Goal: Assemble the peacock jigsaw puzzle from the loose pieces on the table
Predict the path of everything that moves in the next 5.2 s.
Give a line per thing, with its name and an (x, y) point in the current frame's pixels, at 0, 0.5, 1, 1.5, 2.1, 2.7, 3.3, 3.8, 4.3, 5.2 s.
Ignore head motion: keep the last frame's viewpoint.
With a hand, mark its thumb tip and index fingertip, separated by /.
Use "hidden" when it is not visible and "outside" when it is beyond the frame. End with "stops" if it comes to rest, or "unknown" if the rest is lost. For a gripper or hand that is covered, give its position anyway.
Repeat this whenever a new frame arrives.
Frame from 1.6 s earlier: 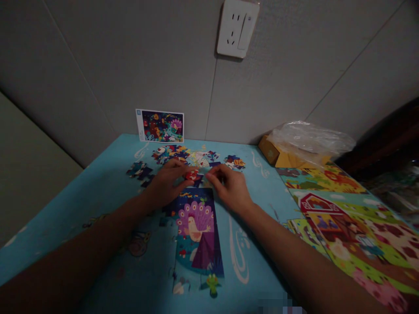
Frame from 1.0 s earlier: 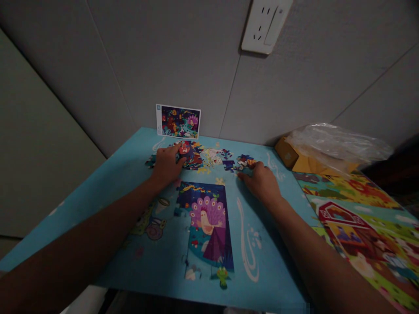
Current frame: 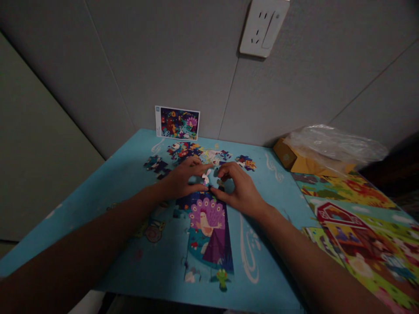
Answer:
puzzle piece with white rabbit head: (207, 178) (206, 179) (206, 178) (206, 178) (178, 150) (175, 147) (175, 147) (175, 147) hidden hidden
teal puzzle piece with white figure: hidden hidden hidden hidden hidden (213, 169) (217, 168) (214, 172) (211, 179) (234, 173)
left hand: (205, 186)/(213, 164) (204, 187)/(210, 172) (205, 187)/(209, 173) (204, 187)/(206, 175) (186, 156)/(179, 142) (205, 180)/(209, 162) (204, 182)/(209, 164) (205, 183)/(209, 167) (207, 179)/(208, 170) (188, 241)/(222, 210)
right hand: (215, 187)/(220, 178) (214, 188)/(218, 181) (214, 187)/(218, 181) (213, 187)/(217, 181) (228, 175)/(227, 168) (221, 172)/(221, 181) (226, 169)/(228, 178) (220, 174)/(225, 184) (215, 178)/(224, 188) (236, 167)/(238, 172)

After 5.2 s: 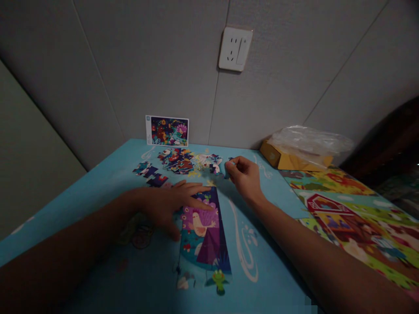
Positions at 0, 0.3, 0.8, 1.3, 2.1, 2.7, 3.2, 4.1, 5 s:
partly assembled peacock puzzle: (200, 228) (200, 226) (203, 213) (200, 208) stops
teal puzzle piece with white figure: (224, 169) (222, 170) (203, 192) (192, 260) (189, 270) (191, 279) (187, 279) (199, 261) (226, 160)
left hand: (180, 244)/(215, 207) (184, 223)/(207, 207) (187, 203)/(196, 199) (189, 201)/(202, 194) (189, 202)/(202, 194) (190, 202)/(203, 194) (189, 202)/(202, 194) (191, 228)/(210, 195) (192, 232)/(210, 195)
right hand: (225, 162)/(228, 168) (223, 163)/(226, 169) (203, 196)/(216, 202) (196, 249)/(214, 241) (189, 267)/(210, 241) (191, 274)/(210, 245) (191, 309)/(176, 262) (181, 269)/(185, 261) (229, 160)/(229, 160)

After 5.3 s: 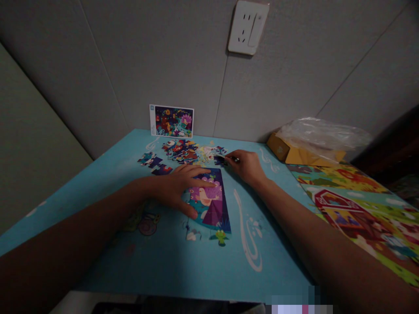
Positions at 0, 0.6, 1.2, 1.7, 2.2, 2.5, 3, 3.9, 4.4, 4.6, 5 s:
teal puzzle piece with white figure: (221, 158) (220, 162) (220, 162) (220, 162) (220, 162) (220, 162) (220, 162) (220, 161) (207, 164) stops
left hand: (196, 222)/(215, 186) (197, 223)/(215, 187) (197, 222)/(215, 187) (196, 222)/(215, 187) (194, 162)/(195, 153) (190, 162)/(184, 148) (185, 157)/(181, 148) (185, 160)/(183, 149) (206, 175)/(209, 151) (206, 175)/(209, 154) (204, 176)/(207, 158)
right hand: (226, 158)/(225, 158) (237, 158)/(238, 155) (236, 154)/(239, 151) (241, 152)/(244, 157) (241, 151)/(242, 158) (234, 153)/(235, 158) (220, 165)/(217, 159) (221, 165)/(225, 156) (211, 164)/(220, 176) (209, 166)/(219, 179) (209, 167)/(218, 180)

